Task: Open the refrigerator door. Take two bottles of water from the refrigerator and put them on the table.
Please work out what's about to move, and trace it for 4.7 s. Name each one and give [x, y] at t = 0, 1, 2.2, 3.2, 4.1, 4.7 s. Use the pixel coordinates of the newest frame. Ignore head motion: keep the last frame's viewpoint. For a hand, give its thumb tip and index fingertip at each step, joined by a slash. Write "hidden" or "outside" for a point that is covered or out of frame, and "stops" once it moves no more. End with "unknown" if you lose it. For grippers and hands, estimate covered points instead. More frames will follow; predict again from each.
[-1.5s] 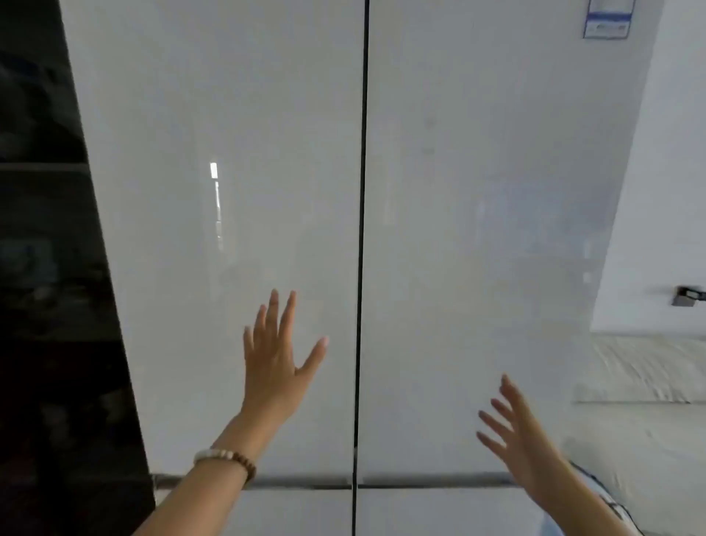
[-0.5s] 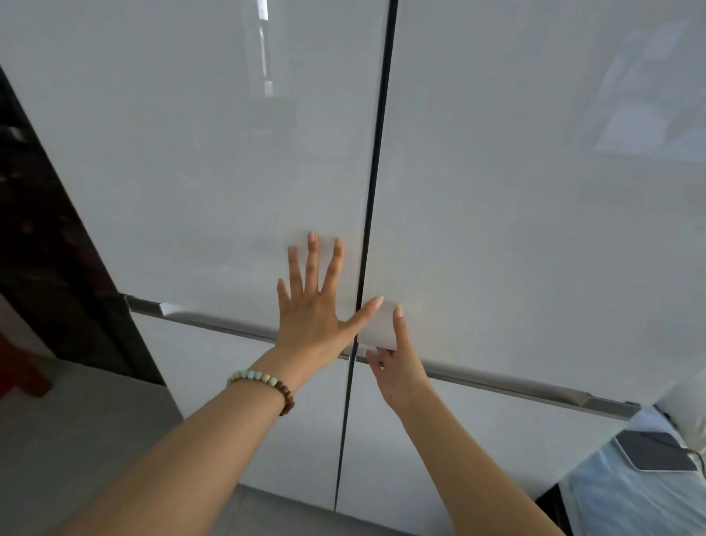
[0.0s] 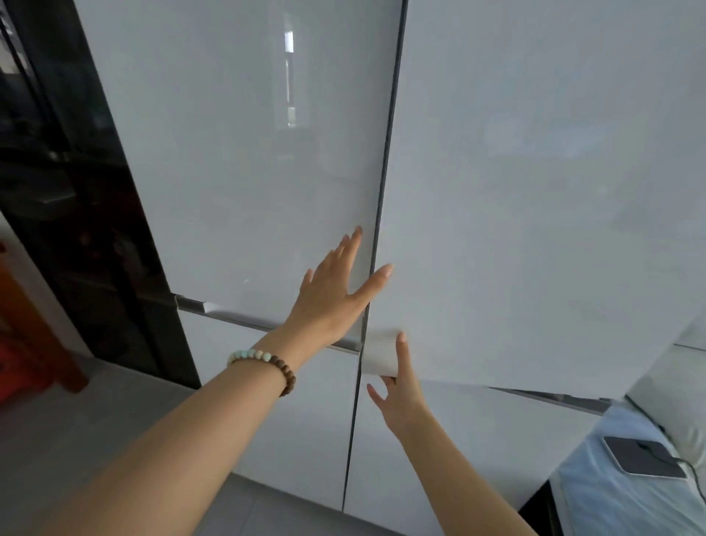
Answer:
white right refrigerator door: [535, 193] hidden [643, 377] stops
white left refrigerator door: [254, 155] [254, 155] [254, 155] [254, 155] [263, 163] [181, 91]

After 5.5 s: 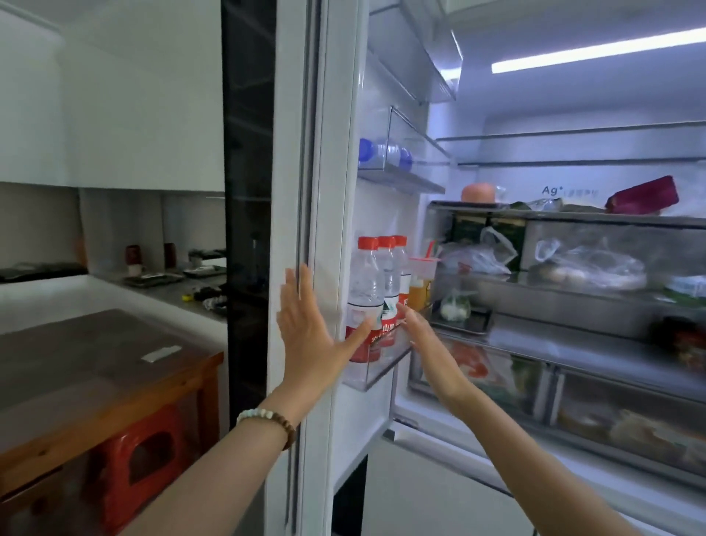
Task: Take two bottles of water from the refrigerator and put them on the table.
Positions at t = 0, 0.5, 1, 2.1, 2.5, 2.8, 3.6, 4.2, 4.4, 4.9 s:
white left refrigerator door: [347, 232] [329, 214] stops
red-capped water bottle: [365, 303] [365, 303] [328, 276] [49, 233] outside outside outside outside outside outside
red-capped water bottle: [386, 294] [386, 294] [354, 276] [128, 223] [45, 271] [38, 291] outside outside outside outside
left hand: [379, 317]/[303, 259] [356, 238]/[315, 205] [314, 238]/[302, 242] [52, 157]/[63, 179] outside outside outside outside outside outside
right hand: [407, 310]/[396, 299] [374, 232]/[367, 224] [327, 233]/[321, 236] [156, 155]/[144, 162] [48, 215]/[49, 220] [22, 254]/[30, 248] outside outside outside outside

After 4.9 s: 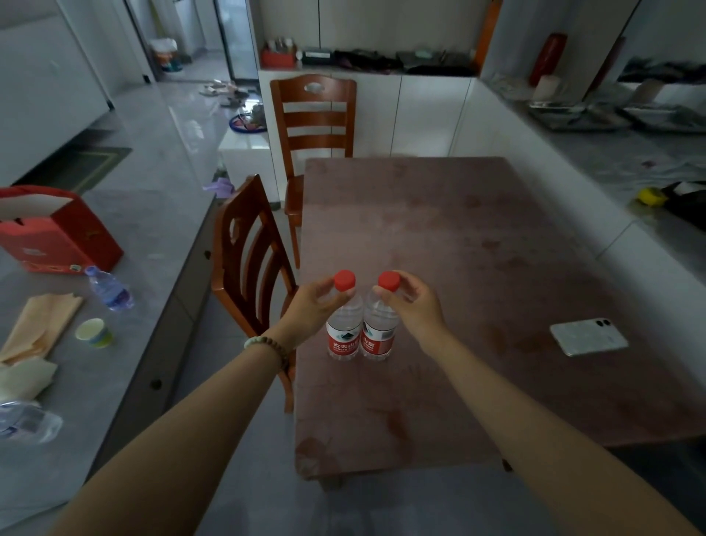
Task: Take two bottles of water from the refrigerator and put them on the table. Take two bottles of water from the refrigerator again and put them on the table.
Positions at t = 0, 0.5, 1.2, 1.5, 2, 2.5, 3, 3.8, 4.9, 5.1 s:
left hand: [356, 290]/[352, 277] [325, 290]/[308, 273] outside/[236, 520] unknown
right hand: [372, 290]/[382, 274] [429, 284]/[439, 267] outside/[567, 520] unknown

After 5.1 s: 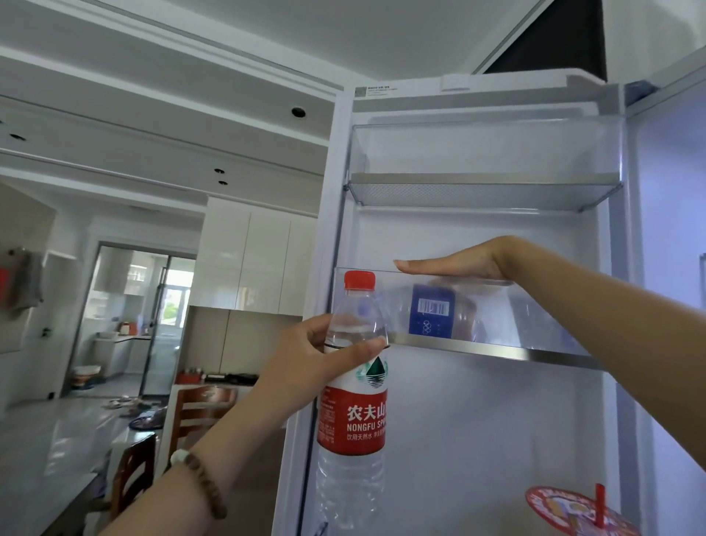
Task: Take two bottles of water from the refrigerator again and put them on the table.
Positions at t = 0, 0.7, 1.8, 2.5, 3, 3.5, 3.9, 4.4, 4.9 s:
red-capped water bottle: [353, 400] [358, 397] [262, 391] outside [103, 466] [154, 463] [169, 475] [181, 479] [181, 481]
blue-capped water bottle: [457, 314] [461, 278] [400, 240] [77, 470] [153, 466] [187, 459] [195, 462] [196, 468] [197, 470]
left hand: [376, 344]/[369, 322] [377, 339]/[369, 320] [286, 311]/[280, 299] [53, 428]/[48, 417] [128, 449]/[123, 435] [169, 461]/[167, 447] [180, 475]/[178, 462] [190, 481]/[188, 470] [187, 489]/[189, 468]
right hand: [396, 266]/[401, 291] [417, 228]/[429, 267] [394, 108]/[420, 178] [120, 396]/[163, 382] [159, 437]/[191, 423] [190, 451]/[209, 437] [195, 462]/[211, 451] [192, 473]/[205, 463] [194, 485]/[206, 465]

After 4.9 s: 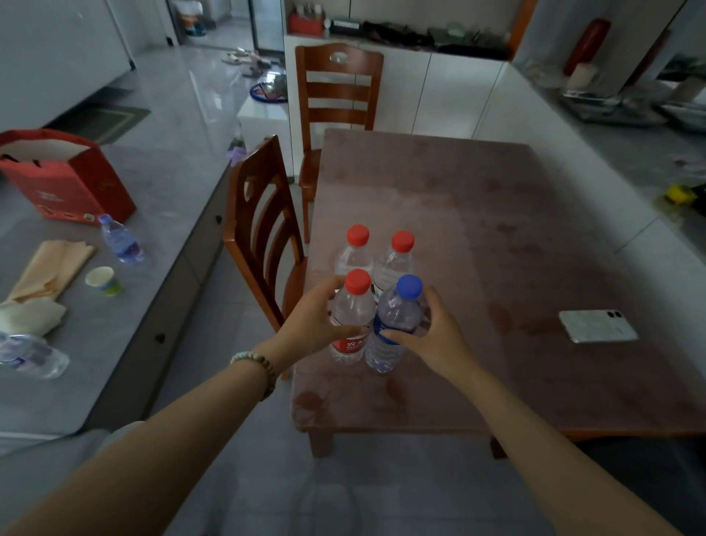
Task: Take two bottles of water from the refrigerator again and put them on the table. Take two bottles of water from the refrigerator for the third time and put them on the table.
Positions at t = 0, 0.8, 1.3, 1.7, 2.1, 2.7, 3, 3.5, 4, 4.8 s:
blue-capped water bottle: [394, 325] [395, 313] [394, 340] stops
left hand: [366, 331]/[360, 280] [364, 323]/[347, 269] [518, 299]/[495, 217] unknown
right hand: [381, 332]/[402, 285] [381, 321]/[404, 274] [605, 361]/[673, 296] unknown

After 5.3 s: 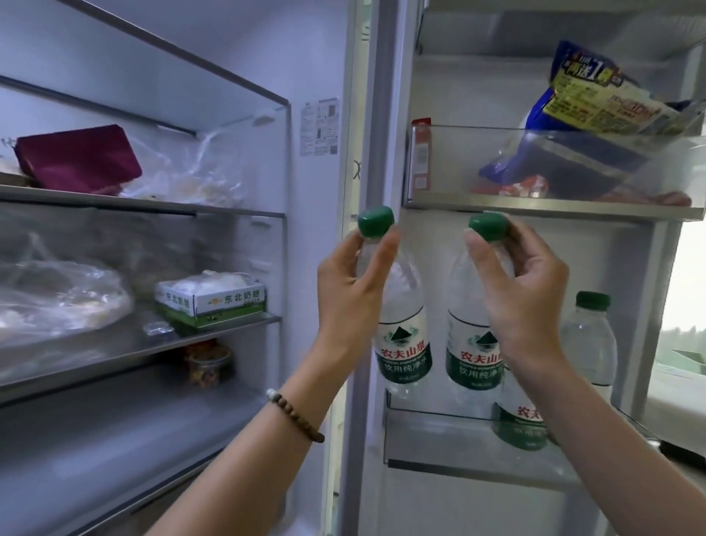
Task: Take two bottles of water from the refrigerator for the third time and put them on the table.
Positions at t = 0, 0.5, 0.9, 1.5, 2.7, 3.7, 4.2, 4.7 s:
green-capped water bottle: [395, 307] [43, 452] hidden hidden hidden hidden hidden hidden
green-capped water bottle: [479, 312] [288, 351] hidden hidden hidden hidden hidden hidden
left hand: [397, 233]/[402, 224] [57, 228]/[81, 260] unknown
right hand: [466, 234]/[473, 218] [294, 206]/[286, 188] unknown

